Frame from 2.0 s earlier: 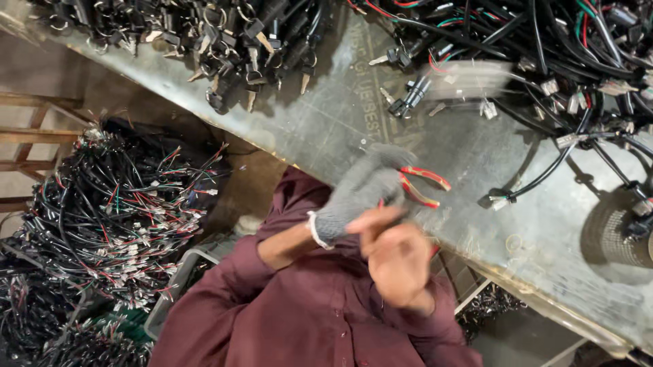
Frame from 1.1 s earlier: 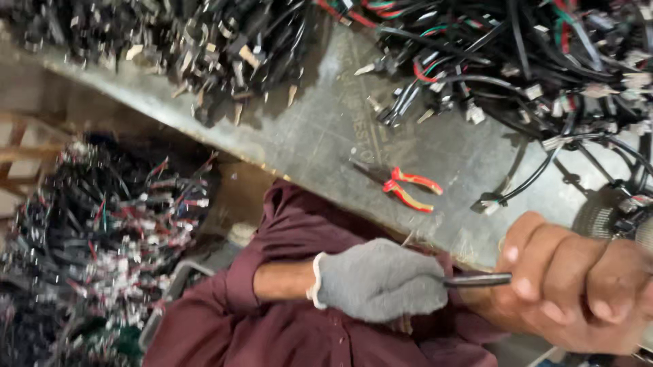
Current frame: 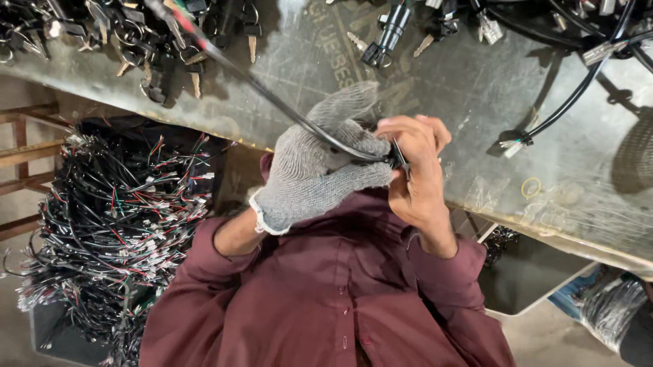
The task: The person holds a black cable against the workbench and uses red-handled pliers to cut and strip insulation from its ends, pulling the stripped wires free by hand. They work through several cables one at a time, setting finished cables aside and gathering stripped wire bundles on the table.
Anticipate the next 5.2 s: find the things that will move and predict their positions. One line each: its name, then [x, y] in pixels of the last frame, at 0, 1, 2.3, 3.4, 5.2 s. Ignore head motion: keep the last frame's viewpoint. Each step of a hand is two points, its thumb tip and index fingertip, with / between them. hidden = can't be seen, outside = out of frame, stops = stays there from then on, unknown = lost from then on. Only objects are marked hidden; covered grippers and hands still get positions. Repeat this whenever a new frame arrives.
red-handled pliers: [401, 140] [401, 140] [410, 167] [398, 172] [401, 103]
black cable with key switch: [286, 108] [283, 100] [441, 116] [425, 93] hidden
left hand: [381, 175]/[366, 103] [358, 201]/[378, 173] [385, 196]/[384, 131] [353, 176]/[359, 136] [312, 60]/outside
right hand: [388, 166]/[390, 141] [364, 190]/[345, 157] [394, 162]/[400, 138] [380, 171]/[406, 161] unknown

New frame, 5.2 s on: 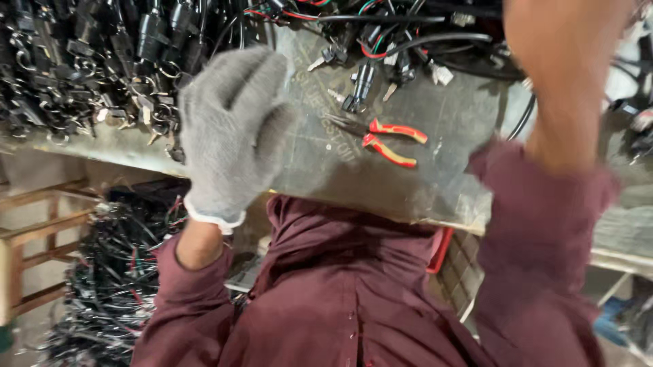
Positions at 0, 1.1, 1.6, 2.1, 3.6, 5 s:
red-handled pliers: [380, 137] [380, 137] [380, 137] [380, 137] [380, 137] [430, 150]
black cable with key switch: hidden [341, 166] [493, 208] [398, 99] [359, 120] [423, 106]
left hand: [302, 111]/[271, 52] [336, 180]/[345, 173] [469, 251]/[457, 213] [390, 178]/[399, 154] [379, 205]/[381, 160] [356, 183]/[368, 158]

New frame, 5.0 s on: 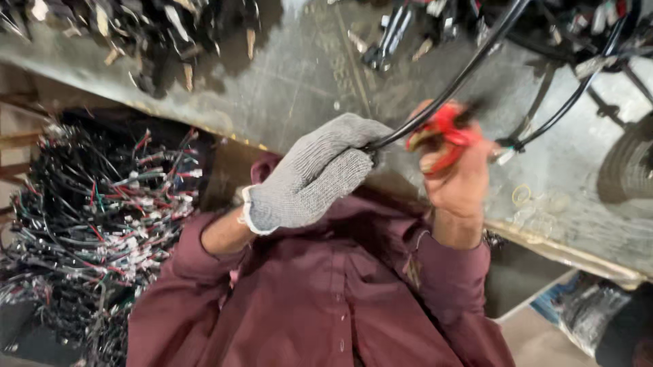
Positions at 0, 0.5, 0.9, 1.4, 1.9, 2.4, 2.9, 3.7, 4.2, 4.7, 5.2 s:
red-handled pliers: [446, 131] [392, 160] [392, 159] [395, 173] [390, 168] [385, 164] [411, 102] stops
black cable with key switch: [459, 80] [445, 123] [437, 89] [443, 91] [424, 174] [425, 116] hidden hidden hidden hidden hidden
black cable with key switch: hidden hidden hidden hidden hidden hidden hidden [339, 173] [307, 151] [477, 239] [377, 76]
left hand: [361, 158]/[379, 130] [336, 171]/[343, 138] [369, 186]/[364, 111] [347, 184]/[357, 137] [361, 229]/[373, 160] [356, 178]/[357, 115] outside [354, 177]/[367, 170] [278, 148]/[281, 132] [431, 262]/[434, 247] [355, 143]/[378, 120]
right hand: [402, 140]/[407, 127] [366, 147]/[390, 145] [380, 157]/[384, 139] [373, 166]/[397, 163] [352, 173]/[372, 167] [371, 155]/[390, 146] [445, 10]/outside [393, 194]/[378, 155] [337, 184]/[345, 175] [561, 208]/[571, 192] [391, 151]/[394, 132]

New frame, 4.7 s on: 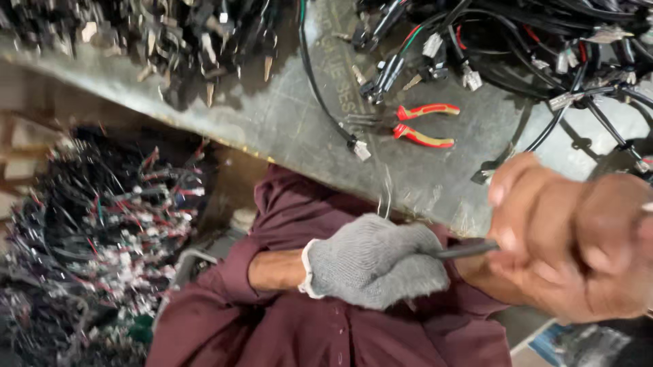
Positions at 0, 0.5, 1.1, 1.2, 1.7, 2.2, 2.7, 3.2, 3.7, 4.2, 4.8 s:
red-handled pliers: [406, 123] [406, 123] [406, 123] [406, 123] [406, 123] [406, 123] [406, 123] [413, 178] [403, 171] [398, 194] [382, 192]
black cable with key switch: [469, 249] [376, 101] [285, 123] [303, 116] [349, 113] [272, 148] [354, 77] [439, 125] [428, 139] [431, 116] [430, 124]
left hand: [427, 275]/[429, 261] [356, 154]/[377, 137] [372, 193]/[363, 137] [371, 193]/[371, 144] [375, 195]/[384, 141] [360, 224]/[367, 210] [348, 149]/[359, 119] [382, 208]/[389, 161] [373, 217]/[372, 138] [353, 199]/[372, 157] [360, 216]/[371, 153]
right hand: [545, 216]/[551, 198] [388, 172]/[391, 156] [383, 188]/[381, 164] [381, 188]/[382, 165] [378, 191]/[365, 185] [363, 225]/[347, 178] [364, 162]/[410, 112] [403, 178]/[408, 156] [371, 169]/[396, 158] [378, 193]/[403, 185] [371, 188]/[385, 176]

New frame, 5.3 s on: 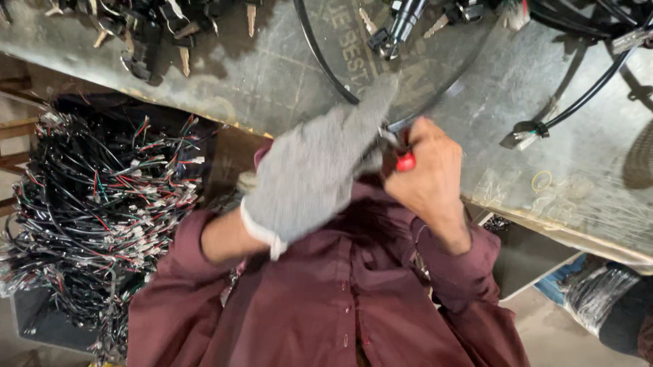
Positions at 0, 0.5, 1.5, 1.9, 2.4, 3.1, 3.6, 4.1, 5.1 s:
red-handled pliers: [402, 155] [492, 76] stops
black cable with key switch: [314, 49] [314, 49] [437, 108] [301, 268] [326, 136] [510, 182] [305, 130] [267, 95] [247, 147]
left hand: [372, 171]/[385, 112] [111, 57]/outside [371, 173]/[386, 143] [360, 175]/[380, 158] [371, 217]/[376, 155] [403, 193]/[404, 201] [369, 153]/[368, 118] [378, 173]/[365, 90] [333, 210]/[360, 180]
right hand: [386, 156]/[403, 136] [320, 97]/[360, 61] [426, 139]/[404, 137] [345, 250]/[336, 226] [384, 202]/[410, 189] [619, 132]/[592, 143] [407, 149]/[404, 118] [391, 172]/[387, 135] [333, 194]/[339, 190]

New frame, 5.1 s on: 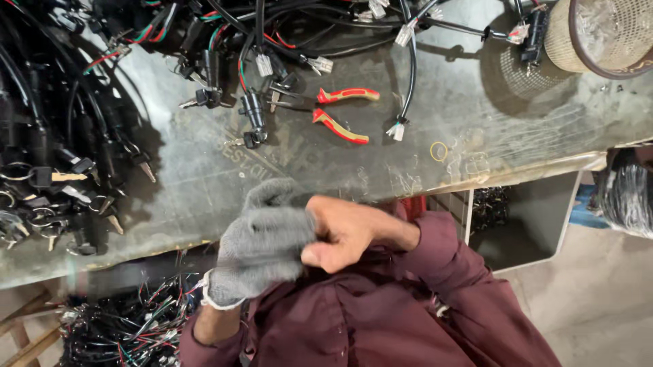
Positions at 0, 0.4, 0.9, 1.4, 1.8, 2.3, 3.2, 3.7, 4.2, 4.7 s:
red-handled pliers: [324, 107] [324, 107] [324, 107] [406, 156] [348, 179] [343, 168] [474, 165] [459, 166] [459, 167] [346, 189]
black cable with key switch: [194, 263] [184, 185] [172, 116] [351, 103] [388, 127] [308, 124] [251, 109] [250, 86] [248, 81] [354, 113]
left hand: [301, 268]/[306, 231] [285, 215]/[290, 202] [267, 198]/[275, 188] [315, 202]/[323, 169] [317, 223]/[312, 186] [315, 200]/[286, 157] [278, 170]/[252, 139] [285, 174]/[256, 140] [273, 178]/[271, 154] [345, 213]/[304, 155]
right hand: [309, 253]/[315, 246] [290, 219]/[290, 188] [308, 164]/[334, 106] [357, 164]/[350, 146] [321, 172]/[352, 163] [345, 167]/[343, 151] [468, 145]/[453, 142] [449, 145]/[445, 142] [454, 148]/[449, 145] [352, 190]/[343, 161]

